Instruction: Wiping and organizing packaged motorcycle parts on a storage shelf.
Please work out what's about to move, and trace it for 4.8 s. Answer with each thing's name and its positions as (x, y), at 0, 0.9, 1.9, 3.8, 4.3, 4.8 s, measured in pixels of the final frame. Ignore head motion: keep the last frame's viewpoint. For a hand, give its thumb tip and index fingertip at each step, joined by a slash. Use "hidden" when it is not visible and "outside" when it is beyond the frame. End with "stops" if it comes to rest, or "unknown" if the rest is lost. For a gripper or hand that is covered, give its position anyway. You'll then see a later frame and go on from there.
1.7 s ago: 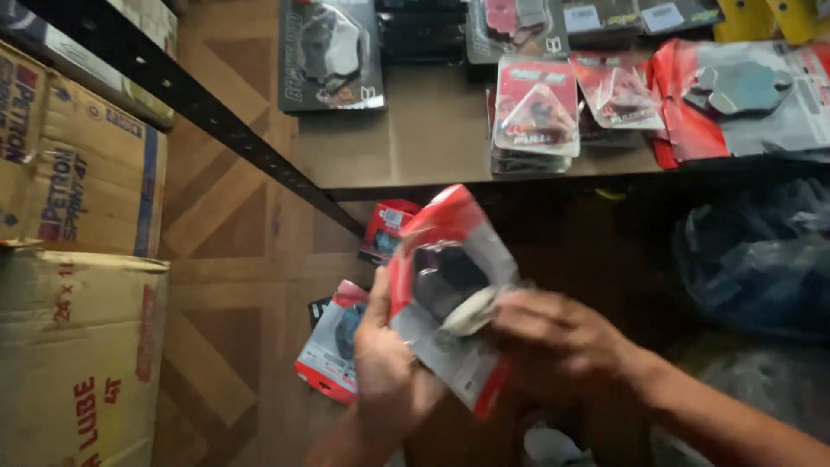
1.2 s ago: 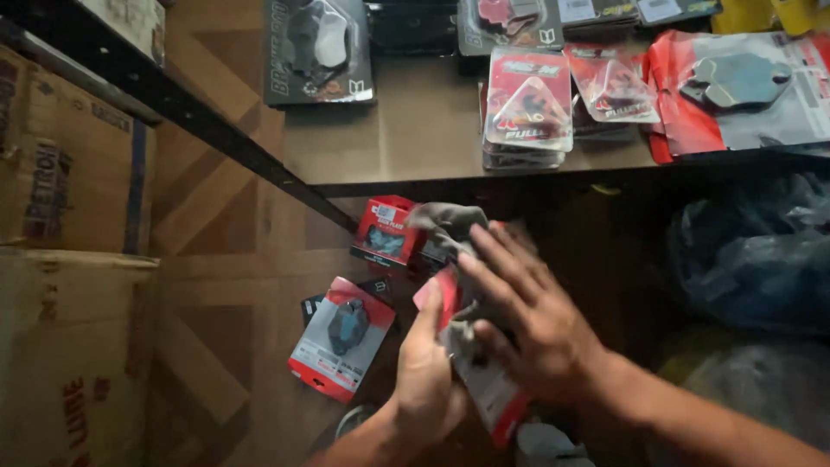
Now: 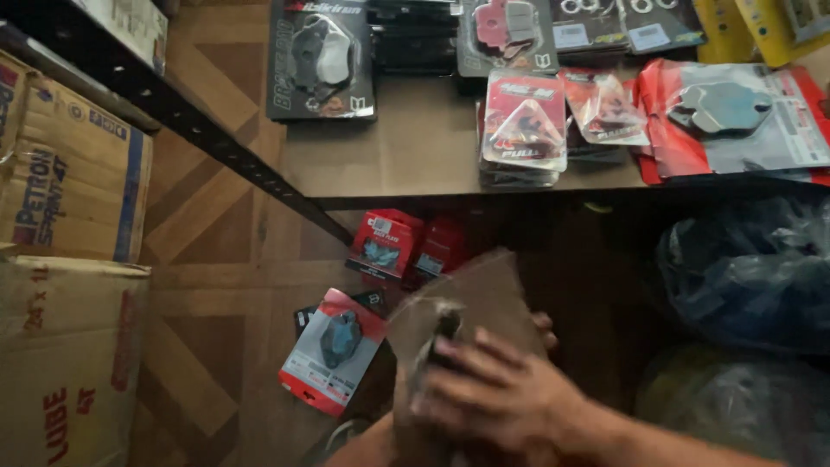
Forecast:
grey cleaning cloth: (434, 357) (466, 303) (576, 399) hidden hidden hidden
red and white Yamaha brake pad pack: (467, 337) (470, 329) (499, 350) hidden hidden (756, 111)
red and white Yamaha brake pad pack: (333, 350) (333, 350) (333, 350) (333, 350) (333, 350) (345, 336)
left hand: (497, 329)/(482, 316) (465, 337)/(508, 317) (477, 313)/(447, 290) (463, 337)/(469, 341) (453, 336)/(460, 339) (354, 321)/(310, 294)
right hand: (462, 426)/(428, 391) (467, 373)/(463, 299) (567, 302)/(518, 318) unknown

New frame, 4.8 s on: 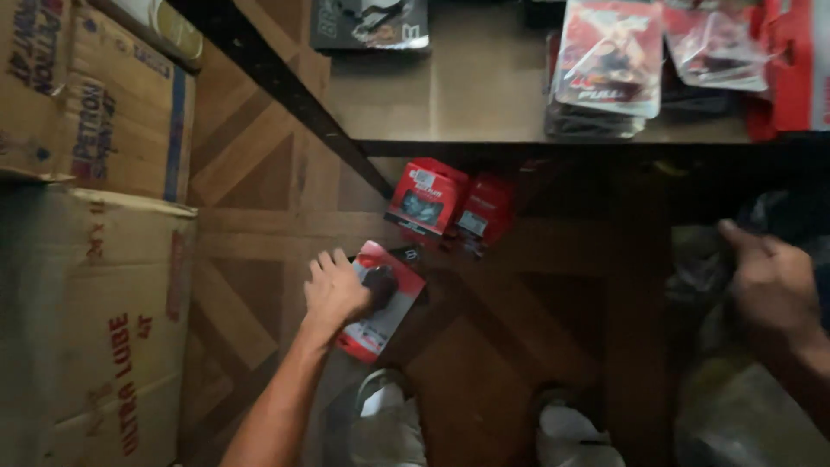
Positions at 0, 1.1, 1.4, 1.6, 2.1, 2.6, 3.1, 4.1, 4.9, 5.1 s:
grey cleaning cloth: hidden (487, 288) (492, 251) (501, 241) (493, 245) (533, 251) (532, 258) (654, 182) (693, 276) (488, 351)
red and white Yamaha brake pad pack: (379, 301) (510, 319) (548, 321) (567, 318) (554, 325) (569, 334) (511, 250) (543, 266) (591, 254) (511, 302)
left hand: (385, 285)/(342, 256) (436, 295)/(470, 291) (439, 256)/(502, 255) (446, 247)/(519, 242) (447, 257)/(507, 253) (476, 256)/(532, 266) (432, 213)/(505, 214) (456, 226)/(531, 221) (475, 260)/(494, 238) (470, 291)/(489, 268)

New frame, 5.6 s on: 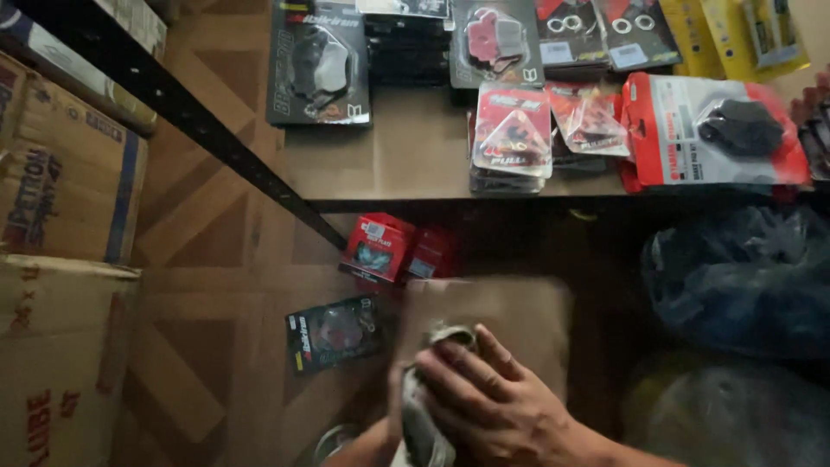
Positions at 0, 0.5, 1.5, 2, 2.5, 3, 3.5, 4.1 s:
grey cleaning cloth: (425, 396) (588, 283) (694, 261) (728, 254) (621, 334) (574, 359) (556, 347) (491, 265)
red and white Yamaha brake pad pack: (486, 350) (442, 312) (630, 181) (722, 117) (711, 122) stops
black pack with pink brake pads: (335, 332) (335, 332) (335, 332) (335, 332) (341, 317) (343, 328) (375, 343) (462, 342)
left hand: (422, 421)/(447, 399) (427, 438)/(472, 417) (517, 377)/(513, 340) (515, 456)/(491, 427) (353, 324)/(340, 301) (323, 332)/(325, 306) (383, 355)/(385, 330) (427, 308)/(449, 293)
right hand: (464, 400)/(434, 357) (575, 297)/(572, 258) unknown

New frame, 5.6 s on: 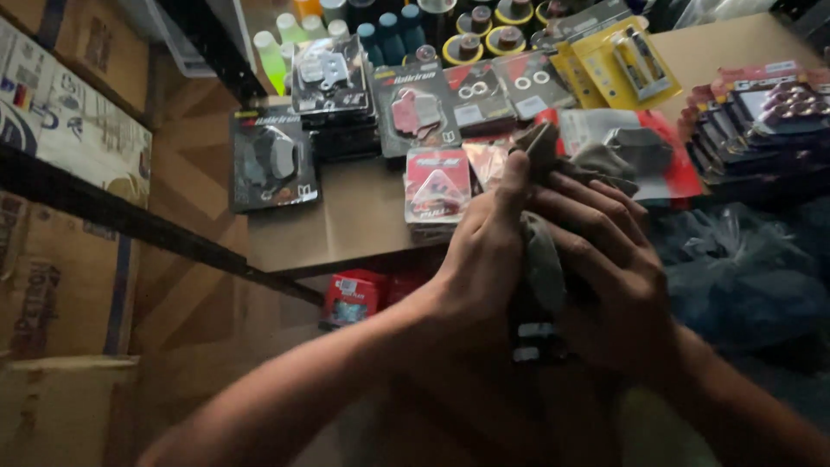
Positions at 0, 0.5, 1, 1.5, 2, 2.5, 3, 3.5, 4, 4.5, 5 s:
grey cleaning cloth: (547, 214) (518, 274) (494, 285) (481, 282) (565, 225) (468, 355) (518, 357) (524, 306) (582, 275) (608, 233) (570, 114)
black pack with pink brake pads: (538, 279) (499, 301) (441, 247) (435, 306) (470, 320) (392, 301) (392, 295) (392, 327) (445, 279) (486, 272) (479, 63)
left hand: (511, 167)/(571, 202) (457, 224)/(502, 249) (377, 209)/(426, 223) (406, 255)/(448, 264) (444, 271)/(432, 259) (383, 240)/(422, 251) (343, 213)/(383, 219) (492, 305)/(457, 289) (397, 233)/(394, 229) (336, 199)/(376, 209) (339, 217)/(366, 217)
right hand: (549, 259)/(543, 209) (515, 323)/(498, 289) (506, 341)/(497, 313) (490, 319)/(475, 254) (539, 264)/(537, 245) (464, 376)/(452, 341) (554, 405)/(540, 361) (516, 356)/(502, 301) (555, 274)/(561, 271) (693, 219)/(658, 203) (572, 62)/(577, 76)

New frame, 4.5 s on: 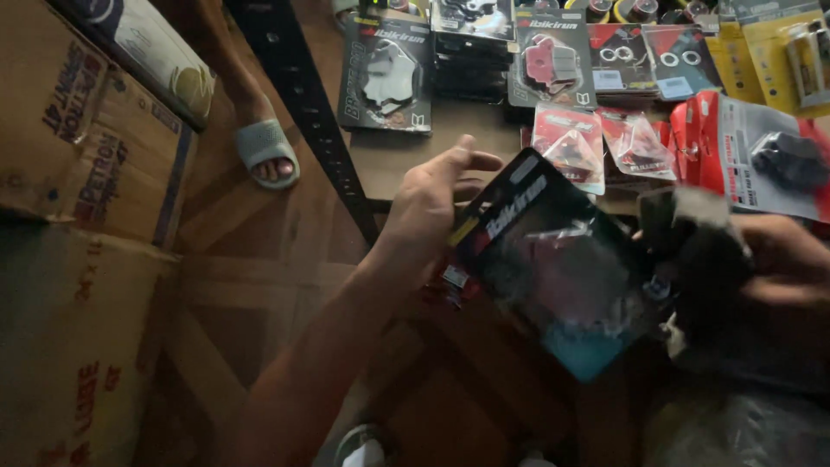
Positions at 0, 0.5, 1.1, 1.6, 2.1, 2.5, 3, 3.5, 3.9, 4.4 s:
grey cleaning cloth: (694, 253) (687, 117) (634, 122) (592, 255) (544, 406) (574, 272) (546, 269) (563, 241) (654, 292) (589, 220)
black pack with pink brake pads: (560, 262) (617, 34) (551, 52) stops
small red back plate box: (406, 250) (406, 250) (406, 250) (406, 250) (418, 243) (502, 295) (519, 271) (549, 288) (592, 260) (603, 219)
left hand: (465, 145)/(498, 167) (451, 166)/(473, 173) (462, 184)/(473, 201) (446, 267)/(425, 238) (442, 267)/(412, 216) (486, 265)/(512, 285) (495, 239)/(550, 242) (516, 237)/(560, 230) (549, 247)/(554, 217) (548, 234)/(570, 257)
right hand: (802, 261)/(764, 235) (714, 60)/(710, 77) (599, 86)/(614, 91) unknown

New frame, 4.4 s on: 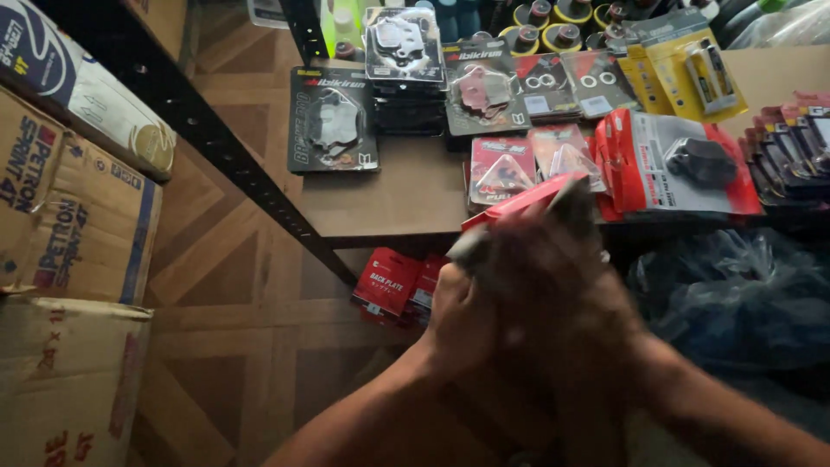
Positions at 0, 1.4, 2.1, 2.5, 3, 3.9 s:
grey cleaning cloth: (525, 233) (560, 240) (537, 367) (516, 375) (520, 379) (522, 380)
small red back plate box: (525, 233) (525, 258) (434, 258) (325, 220) (293, 227) (320, 206)
left hand: (490, 251)/(516, 269) (509, 249)/(539, 244) (458, 266)/(463, 231) (407, 234)/(381, 212) (442, 230)/(427, 211) (437, 215)/(426, 212)
right hand: (512, 306)/(509, 234) (549, 304)/(533, 277) (537, 289)/(523, 304) (507, 318)/(495, 331) (503, 327)/(494, 338) (502, 328)/(492, 341)

